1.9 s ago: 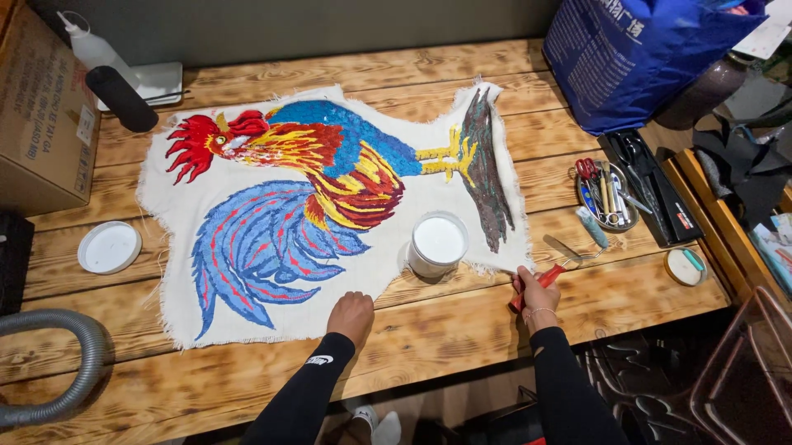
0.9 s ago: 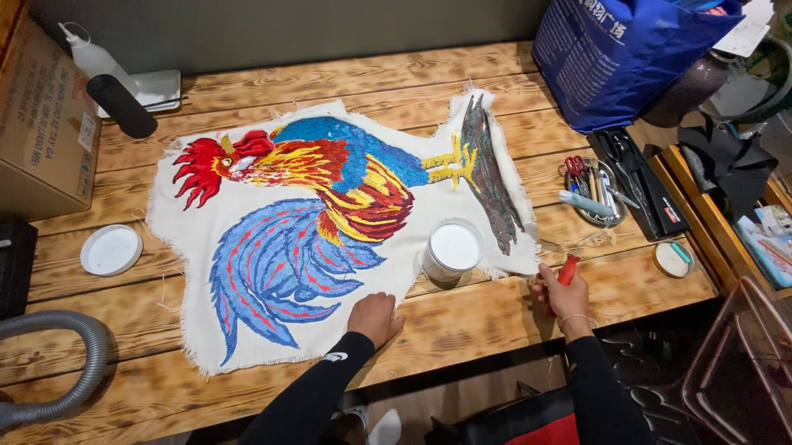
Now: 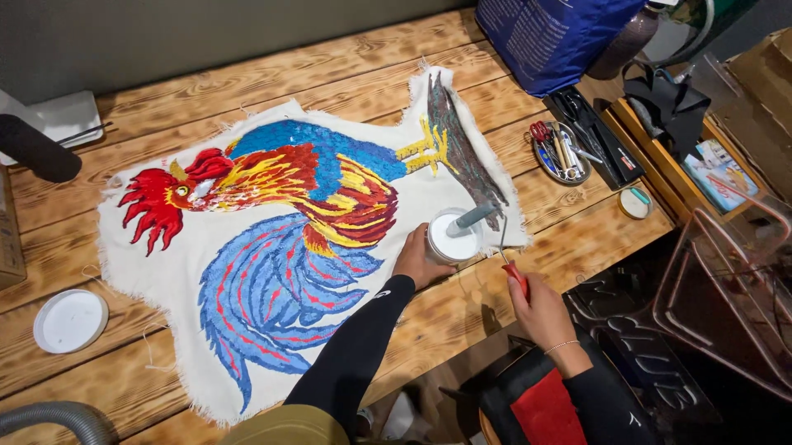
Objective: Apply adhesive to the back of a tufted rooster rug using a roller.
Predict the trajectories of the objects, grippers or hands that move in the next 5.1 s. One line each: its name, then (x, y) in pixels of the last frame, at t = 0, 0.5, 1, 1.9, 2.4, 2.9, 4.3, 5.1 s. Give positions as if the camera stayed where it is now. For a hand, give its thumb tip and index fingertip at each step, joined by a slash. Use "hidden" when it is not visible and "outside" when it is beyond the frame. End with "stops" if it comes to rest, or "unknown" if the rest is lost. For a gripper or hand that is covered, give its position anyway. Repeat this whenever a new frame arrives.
small paint roller with red handle: (504, 255) (510, 278) (440, 232) (252, 185) (257, 160) (238, 162) (253, 147) (271, 165)
round tub of white adhesive: (452, 237) (454, 238) (373, 234) (43, 269) (21, 265) stops
left hand: (454, 272)/(428, 224) (460, 267)/(434, 222) (392, 264)/(354, 210) (112, 288)/(51, 267) (66, 335)/outside (107, 161)/(102, 134) (171, 163)/(178, 164) (22, 158)/(19, 138)
right hand: (512, 280)/(524, 291) (521, 289)/(506, 308) (456, 236)/(450, 266) (271, 189)/(266, 208) (267, 172)/(271, 191) (245, 173)/(252, 193) (257, 158)/(265, 177) (276, 177)/(281, 196)

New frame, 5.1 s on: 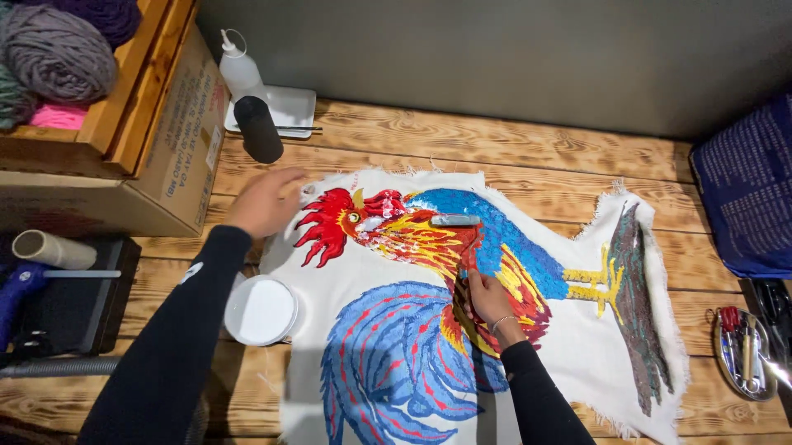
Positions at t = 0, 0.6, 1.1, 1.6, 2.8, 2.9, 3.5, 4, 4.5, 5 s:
small paint roller with red handle: (470, 257) (447, 267) (401, 314) (373, 367) (486, 268) (472, 253) (478, 260) (476, 262) (504, 267) (492, 278)
round tub of white adhesive: (262, 310) (250, 332) (264, 343) (308, 360) (412, 307) (401, 300) (398, 285) (409, 285) stops
left hand: (297, 193)/(300, 171) (282, 359)/(255, 305) (298, 352)/(261, 303) (339, 368)/(292, 307) (419, 327)/(372, 280) (412, 320)/(363, 272) (412, 308)/(361, 264) (423, 307)/(373, 261) stops
right hand: (470, 271)/(465, 292) (450, 278)/(450, 306) (413, 341)/(416, 353) (386, 397)/(403, 393) (490, 278)/(483, 298) (476, 267)/(477, 281) (487, 275)/(489, 292) (484, 271)/(486, 292) (507, 277)/(507, 306) (497, 293)/(494, 314)

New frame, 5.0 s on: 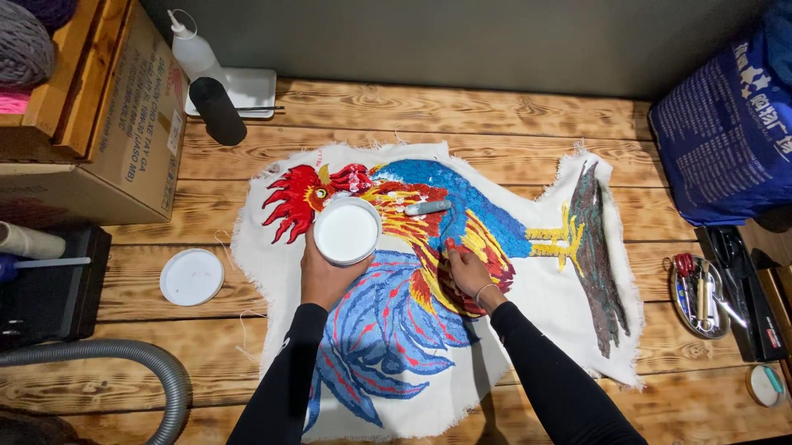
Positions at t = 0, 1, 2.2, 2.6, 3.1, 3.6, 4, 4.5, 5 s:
small paint roller with red handle: (445, 237) (478, 246) (475, 220) (465, 223) (454, 216) (447, 215) (450, 233) (471, 230) (458, 255)
round tub of white adhesive: (346, 231) (349, 231) (345, 232) (340, 232) (336, 234) (338, 234) (333, 236) (331, 240) (340, 258)
left hand: (372, 260)/(321, 218) (374, 261)/(323, 218) (370, 260)/(322, 219) (367, 259)/(318, 219) (363, 262)/(311, 220) (364, 262)/(313, 220) (361, 263)/(309, 222) (357, 267)/(302, 225) (366, 290)/(312, 243)
right hand: (450, 251)/(450, 272) (482, 263)/(485, 285) (486, 234)/(492, 251) (475, 234)/(484, 254) (460, 223)/(474, 244) (459, 228)/(472, 235) (462, 251)/(474, 250) (475, 250)/(483, 260) (468, 284)/(457, 299)

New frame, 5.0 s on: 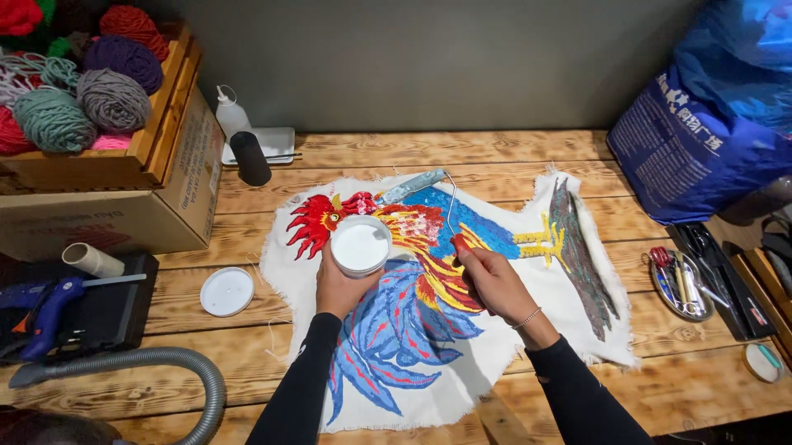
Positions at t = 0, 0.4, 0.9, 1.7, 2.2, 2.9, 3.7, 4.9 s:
small paint roller with red handle: (454, 232) (454, 260) (427, 300) (403, 288) (381, 272) (420, 264) (441, 222) (423, 210)
round tub of white adhesive: (360, 246) (362, 269) (350, 279) (343, 274) (318, 267) (245, 296) (235, 304) (235, 304)
left hand: (383, 273)/(337, 238) (385, 301)/(338, 262) (372, 316)/(326, 273) (361, 307)/(314, 263) (333, 299)/(285, 262) (269, 309)/(224, 289) (343, 250)/(335, 248) (383, 171)/(381, 172)
right hand: (464, 253)/(457, 270) (462, 284)/(465, 308) (445, 329)/(447, 308) (419, 307)/(414, 318) (410, 282)/(391, 297) (432, 270)/(416, 272) (441, 239)/(438, 245) (424, 227)/(429, 220)

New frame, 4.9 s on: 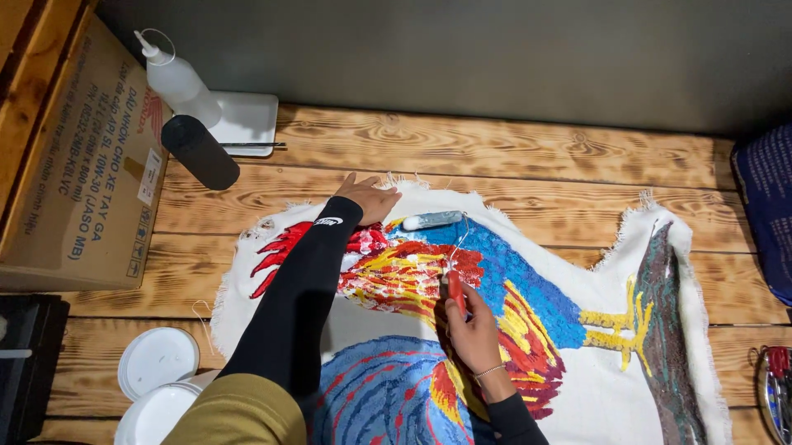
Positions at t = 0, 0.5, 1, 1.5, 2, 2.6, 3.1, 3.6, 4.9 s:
small paint roller with red handle: (450, 269) (445, 260) (450, 257) (441, 259) (458, 267) (446, 263) (462, 275) (464, 278) (472, 272)
left hand: (397, 196)/(394, 189) (396, 195)/(397, 192) (397, 196)/(394, 190) (398, 194)/(393, 191) (397, 196)/(393, 191) (388, 204)/(409, 196) (398, 198)/(408, 195) (406, 194)/(397, 193) (416, 204)/(420, 196)

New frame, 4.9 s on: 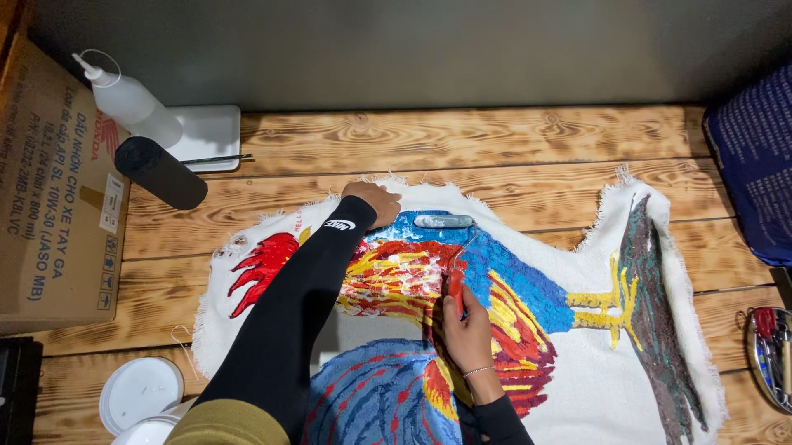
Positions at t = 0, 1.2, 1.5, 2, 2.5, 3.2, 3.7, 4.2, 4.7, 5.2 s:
small paint roller with red handle: (454, 267) (462, 262) (465, 262) (477, 280) (478, 271) (463, 275) (488, 281) (491, 298) (510, 247) (529, 215)
right hand: (448, 297)/(450, 285) (456, 288)/(457, 277) (458, 293)/(461, 277) (471, 307)/(470, 299) (469, 299)/(473, 284) (462, 304)/(463, 290) (480, 308)/(480, 298) (487, 327)/(488, 315) (522, 267)/(524, 255) (547, 229)/(543, 222)

